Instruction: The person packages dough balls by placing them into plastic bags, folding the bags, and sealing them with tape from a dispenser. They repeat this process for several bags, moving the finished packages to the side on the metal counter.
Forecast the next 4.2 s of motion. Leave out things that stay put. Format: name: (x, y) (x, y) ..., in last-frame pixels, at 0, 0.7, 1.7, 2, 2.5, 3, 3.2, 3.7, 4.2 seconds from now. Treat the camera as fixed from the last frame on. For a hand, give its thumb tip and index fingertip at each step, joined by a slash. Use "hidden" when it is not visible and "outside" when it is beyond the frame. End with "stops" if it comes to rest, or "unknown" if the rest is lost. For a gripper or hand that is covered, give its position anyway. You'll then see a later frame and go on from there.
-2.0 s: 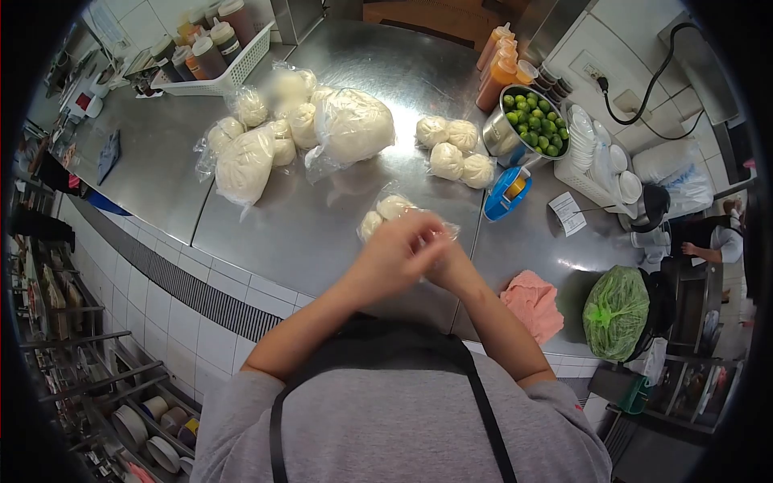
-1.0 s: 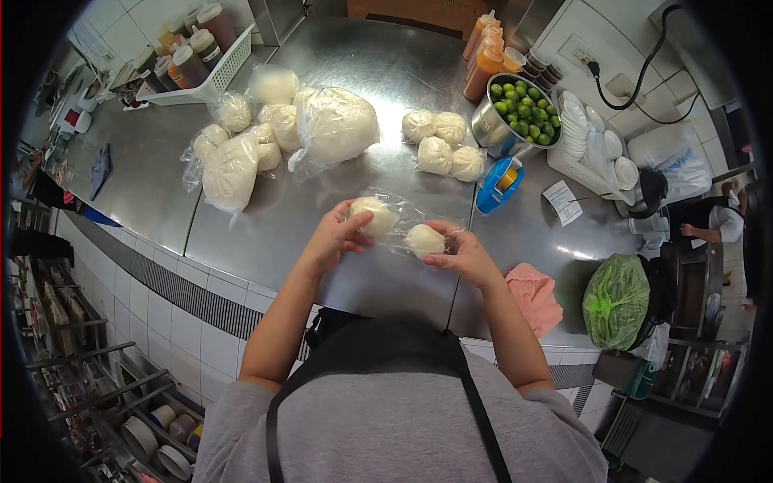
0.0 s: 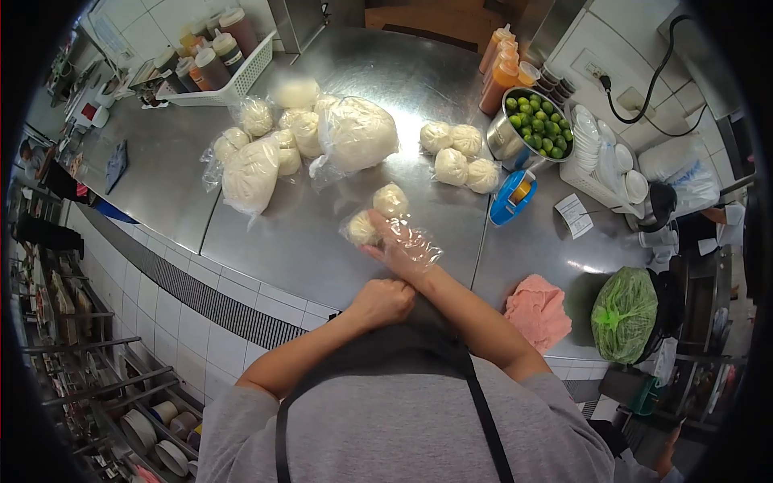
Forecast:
clear bag with two dough balls: (379, 217) (374, 218) (398, 253) (441, 260) (428, 230) (426, 223) (426, 227) (428, 213) (422, 216)
left hand: (411, 298)/(401, 295) (386, 180)/(387, 189) (396, 228)/(393, 219) (373, 264)/(373, 245) (387, 211)/(383, 189) (417, 188)/(422, 197) (412, 182)/(417, 199) (392, 242)/(413, 234) (382, 261)/(395, 250)
right hand: (367, 248)/(373, 212) (392, 224)/(406, 198) (444, 269)/(449, 267) (479, 240)/(484, 233) (488, 236)/(504, 236) (461, 206)/(468, 189) (444, 222)/(440, 207) (456, 238)/(447, 229) (453, 269)/(447, 260)

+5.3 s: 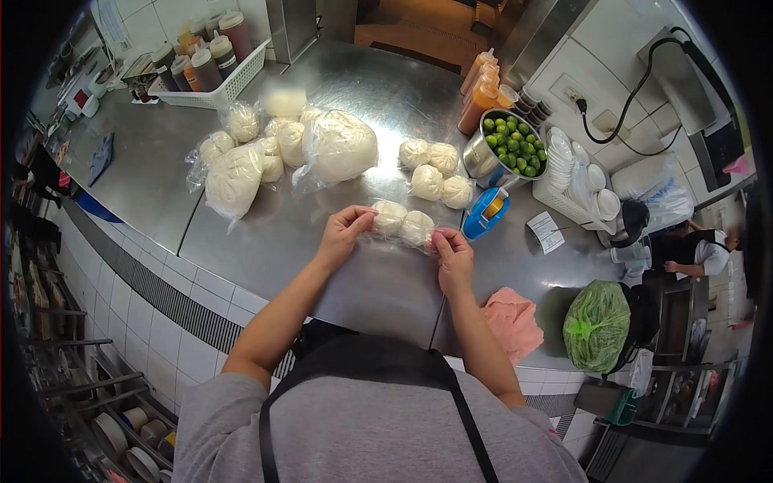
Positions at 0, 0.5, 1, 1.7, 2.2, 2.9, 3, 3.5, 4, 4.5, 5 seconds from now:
blue tape dispenser: (486, 213) (486, 213) (486, 213) (486, 213) (486, 213) (498, 211) (498, 211) (510, 210) (495, 213) stops
left hand: (374, 217)/(377, 219) (374, 205)/(371, 222) (377, 206)/(366, 221) (369, 208)/(368, 217) (408, 232)/(383, 193) (413, 240)/(380, 192) unknown
right hand: (434, 235)/(431, 233) (434, 233)/(429, 240) (426, 232)/(426, 251) (420, 233)/(420, 241) (416, 235)/(417, 243) (486, 225)/(490, 228) (493, 222)/(494, 224) (498, 223)/(495, 225) (475, 233)/(472, 238) (454, 232)/(452, 239) (393, 224)/(405, 223)

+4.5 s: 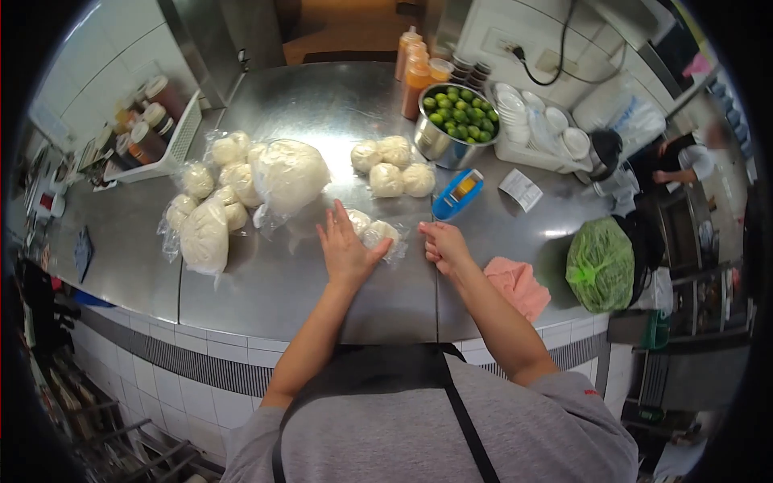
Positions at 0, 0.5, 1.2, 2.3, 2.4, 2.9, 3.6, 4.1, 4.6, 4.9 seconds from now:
clear bag with two dough balls: (374, 233) (376, 235) (382, 177) (400, 155) stops
clear bag with two dough balls: (239, 182) (239, 182) (239, 182) (319, 252) (327, 254) (344, 257) (377, 254) (383, 264) (382, 265) (379, 249)
left hand: (389, 240)/(335, 199) (388, 246)/(331, 203) (348, 238)/(313, 200) (283, 259)/(297, 238) (285, 255)/(306, 233) (303, 243)/(336, 232) (347, 247)/(349, 224) (361, 250)/(352, 234) (351, 269)/(330, 227) (369, 258)/(329, 211)
right hand: (425, 221)/(426, 228) (361, 234)/(373, 228) (388, 204)/(384, 172) (352, 248)/(345, 251) (355, 258)/(349, 260) (393, 281)/(394, 268) (397, 269)/(393, 246) (407, 277)/(405, 257) (413, 272)/(409, 255) (399, 266)/(397, 254)

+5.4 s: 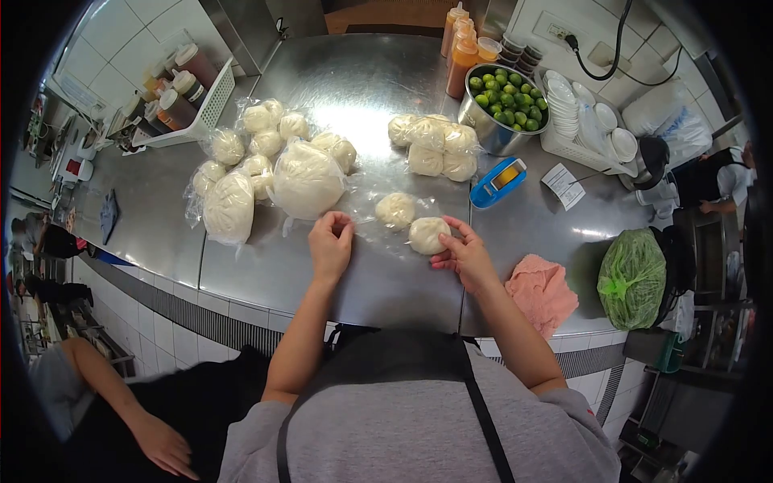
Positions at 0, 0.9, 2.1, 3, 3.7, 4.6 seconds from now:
clear bag with two dough balls: (409, 222) (388, 223) (372, 218) (394, 229) (425, 240) (423, 195)
left hand: (357, 226)/(351, 214) (426, 292)/(417, 287) (418, 290)/(407, 293) (438, 239)/(433, 240) (362, 207)/(351, 202) (394, 225)/(407, 222)
right hand: (442, 233)/(442, 220) (384, 256)/(407, 237) (362, 244)/(381, 193) (471, 278)/(476, 257) (455, 223)/(467, 218) (452, 223)/(443, 211)

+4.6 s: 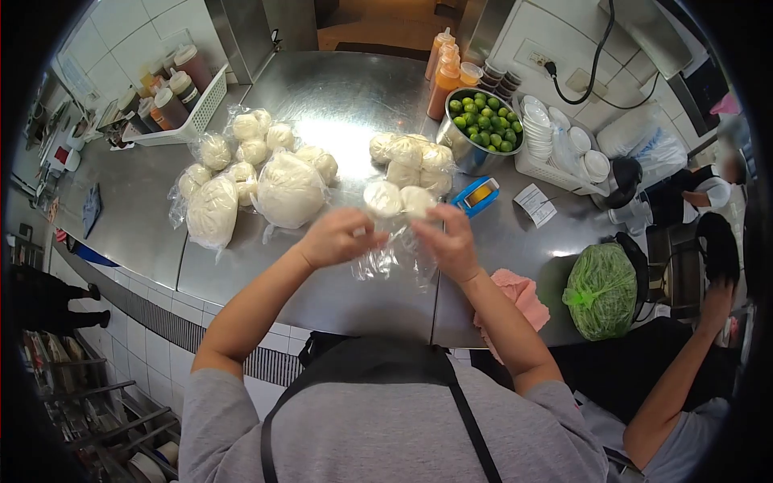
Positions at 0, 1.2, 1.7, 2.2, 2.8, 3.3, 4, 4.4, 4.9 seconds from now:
clear bag with two dough balls: (400, 208) (386, 219) (386, 222) stops
blue tape dispenser: (476, 197) (476, 197) (476, 197) (476, 197) (476, 197) (476, 197) (499, 193) stops
left hand: (371, 235)/(383, 232) (341, 232)/(341, 227) (355, 238)/(354, 225) (351, 209)/(345, 223) (348, 203)/(341, 211) (401, 235)/(361, 192) (400, 237)/(363, 193) unknown
right hand: (426, 235)/(418, 224) (429, 244)/(427, 238) (416, 249)/(417, 240) (422, 222)/(419, 235) (406, 225)/(411, 236) (444, 219)/(457, 218) (504, 193)/(504, 199) (503, 198)/(500, 199) (504, 215)/(499, 216)

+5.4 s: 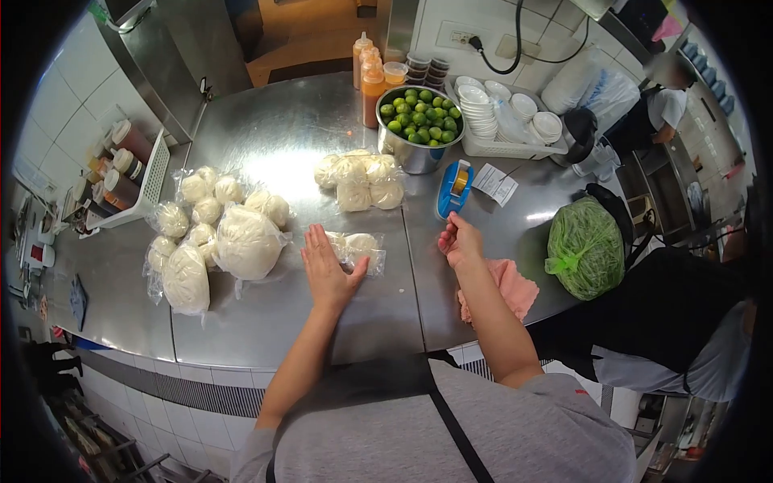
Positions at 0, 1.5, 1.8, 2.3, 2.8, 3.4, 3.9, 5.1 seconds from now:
clear bag with two dough balls: (353, 249) (355, 251) (380, 211) (405, 220) stops
pink cloth: (511, 289) (511, 289) (511, 289) (438, 288) (279, 442) (246, 391) (273, 324) (465, 293)
large round bag of dough: (248, 243) (248, 243) (248, 243) (248, 243) (248, 243) (248, 243) (248, 243) (282, 327)
left hand: (365, 259)/(317, 226) (368, 269)/(312, 230) (366, 285)/(322, 248) (273, 328)/(246, 308) (212, 379)/(184, 368) (184, 360)/(161, 346) (178, 365)/(154, 352) (275, 331)/(268, 296)
right hand: (451, 213)/(449, 219) (350, 267)/(353, 247) (394, 243)/(390, 212) (412, 317)/(416, 282) (270, 419)/(269, 420) (247, 397)/(251, 395) (283, 310)/(283, 300) (462, 300)/(476, 283)

